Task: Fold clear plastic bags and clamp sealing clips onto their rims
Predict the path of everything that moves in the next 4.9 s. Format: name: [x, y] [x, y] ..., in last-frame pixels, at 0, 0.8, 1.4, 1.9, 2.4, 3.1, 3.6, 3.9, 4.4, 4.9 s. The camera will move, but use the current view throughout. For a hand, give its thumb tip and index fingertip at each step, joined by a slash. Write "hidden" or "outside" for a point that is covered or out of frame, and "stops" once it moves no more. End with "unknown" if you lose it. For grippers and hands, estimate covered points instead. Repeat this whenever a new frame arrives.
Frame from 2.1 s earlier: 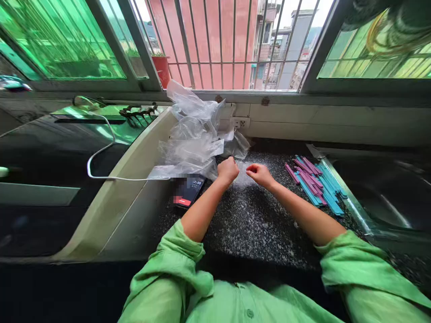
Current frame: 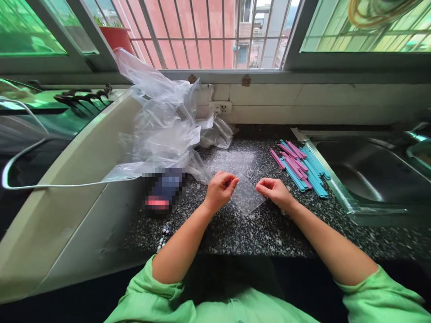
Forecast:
small clear plastic bag: [246, 196] [246, 197] [241, 205] [246, 204] [254, 201] [245, 212] [242, 203] [243, 206] stops
left hand: [238, 180]/[237, 185] [241, 180]/[237, 181] [242, 188]/[242, 182] [247, 194]/[242, 199] [248, 202]/[235, 208] [248, 195]/[241, 200] [242, 190]/[238, 193] stops
right hand: [255, 186]/[258, 192] [251, 190]/[252, 192] [248, 192]/[252, 196] [251, 191]/[252, 192] [256, 185]/[258, 188] [247, 196]/[249, 197] [251, 192]/[255, 198] [248, 194]/[250, 196] stops

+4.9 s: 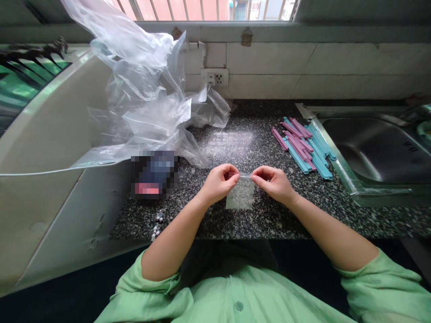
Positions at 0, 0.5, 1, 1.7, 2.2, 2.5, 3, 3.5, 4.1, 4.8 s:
small clear plastic bag: [240, 193] [241, 195] [242, 198] [244, 191] [247, 187] [249, 187] [237, 178] [234, 177] [236, 178] [243, 191]
pink sealing clip: [279, 139] [279, 139] [279, 139] [279, 139] [279, 139] [279, 139] [279, 139] [274, 134] [248, 160] [246, 170]
left hand: [240, 176]/[239, 178] [243, 179]/[241, 180] [245, 182]/[243, 182] [245, 183]/[241, 186] [245, 183]/[241, 187] [245, 183]/[241, 187] [234, 170]/[231, 177] [232, 168]/[230, 175] [232, 169]/[231, 175] [248, 176]/[241, 181]
right hand: [250, 177]/[251, 179] [250, 178]/[252, 181] [249, 180]/[251, 183] [252, 177]/[254, 181] [254, 174]/[257, 178] [254, 174]/[257, 179] [278, 131]/[281, 135] [275, 135]/[278, 135] [253, 168]/[254, 171] [257, 175]/[249, 177]

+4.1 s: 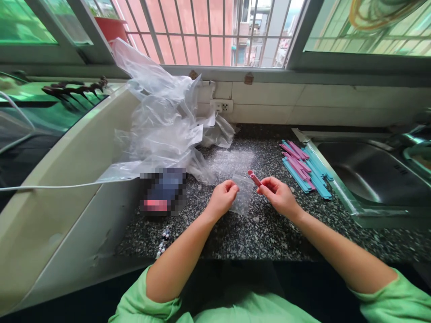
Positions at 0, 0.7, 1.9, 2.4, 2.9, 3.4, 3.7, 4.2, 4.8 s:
small clear plastic bag: [242, 196] [250, 208] [243, 197] [243, 200] [244, 200] [245, 201] [243, 200] stops
pink sealing clip: [255, 179] [256, 188] [253, 188] [250, 189] stops
left hand: [238, 186]/[237, 193] [254, 194]/[248, 199] [241, 180]/[237, 196] [238, 180]/[238, 194] [238, 179]/[239, 192] [238, 179]/[240, 192] [237, 179]/[239, 193] stops
right hand: [258, 187]/[259, 189] [262, 193]/[254, 195] [258, 195]/[253, 191] [257, 197]/[255, 198] [258, 197]/[256, 198] [259, 197]/[256, 197] [256, 196]/[253, 193] [258, 194]/[251, 188] [261, 194]/[255, 187]

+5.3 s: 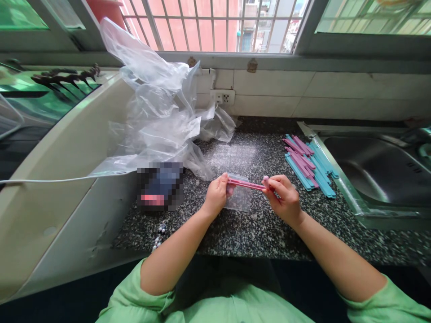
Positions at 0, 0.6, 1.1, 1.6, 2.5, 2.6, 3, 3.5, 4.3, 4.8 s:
small clear plastic bag: [238, 194] [235, 191] [235, 191] [235, 191] [247, 197] [248, 199] [246, 198] stops
pink sealing clip: [247, 185] [264, 185] [267, 184] [266, 183] [269, 178] [266, 182] [267, 183] [263, 185] [247, 182] [244, 185]
left hand: [229, 172]/[231, 188] [225, 169]/[229, 184] [223, 168]/[226, 181] [224, 168]/[225, 181] [247, 188]/[241, 190] [248, 189]/[241, 192] [245, 184]/[241, 193] [242, 180]/[237, 188] [241, 181]/[236, 190] [247, 185]/[243, 190]
right hand: [265, 188]/[260, 182] [271, 187]/[268, 183] [275, 186]/[274, 181] [268, 186]/[272, 183] [267, 180]/[274, 178] [263, 183]/[271, 182] [265, 186]/[273, 185] [261, 187]/[269, 185] [263, 189]/[262, 182] [261, 190]/[261, 180]

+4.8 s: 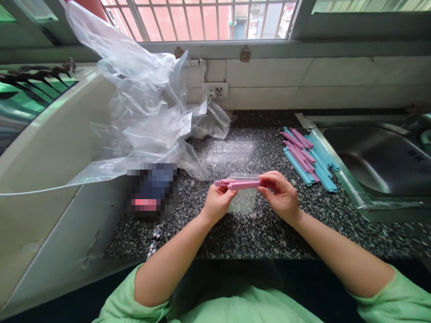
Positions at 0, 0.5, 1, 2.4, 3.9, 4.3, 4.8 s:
small clear plastic bag: [242, 196] [246, 197] [247, 201] [240, 197] [238, 192] [244, 182] [254, 127]
pink sealing clip: [241, 184] [244, 189] [246, 190] [242, 185] [239, 180] [251, 172] [264, 122]
left hand: [244, 185]/[241, 190] [245, 190]/[248, 189] [248, 194]/[250, 194] [240, 181]/[236, 189] [238, 178]/[233, 183] [251, 165]/[244, 172] [257, 137]/[254, 127]
right hand: [259, 188]/[258, 178] [258, 184]/[257, 183] [259, 182]/[259, 183] [253, 189]/[254, 188] [254, 189]/[257, 177] [258, 181]/[260, 181] [265, 133]/[267, 133]

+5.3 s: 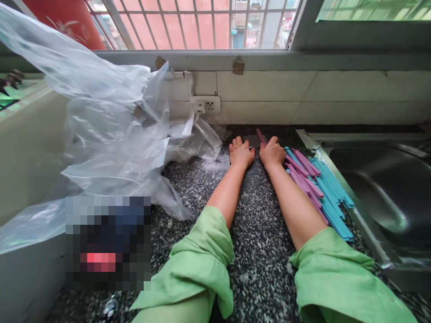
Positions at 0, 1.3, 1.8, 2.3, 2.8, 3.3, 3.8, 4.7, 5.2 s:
small clear plastic bag: hidden [223, 160] [229, 182] [234, 230] [237, 233] [237, 237] [236, 233] [235, 252] [237, 254]
left hand: [253, 148]/[248, 144] [218, 156]/[214, 152] [213, 176]/[217, 172] [218, 224]/[222, 218] [223, 228]/[220, 234] [222, 229]/[221, 234] [217, 229]/[226, 236] [229, 237]/[215, 253] [230, 243]/[225, 248]
right hand: [262, 144]/[270, 141] [230, 143]/[229, 145] [241, 179]/[239, 183] [248, 231]/[248, 235] [252, 230]/[252, 235] [255, 237]/[256, 245] [260, 249]/[247, 249] [253, 251]/[254, 258] [248, 258]/[253, 259]

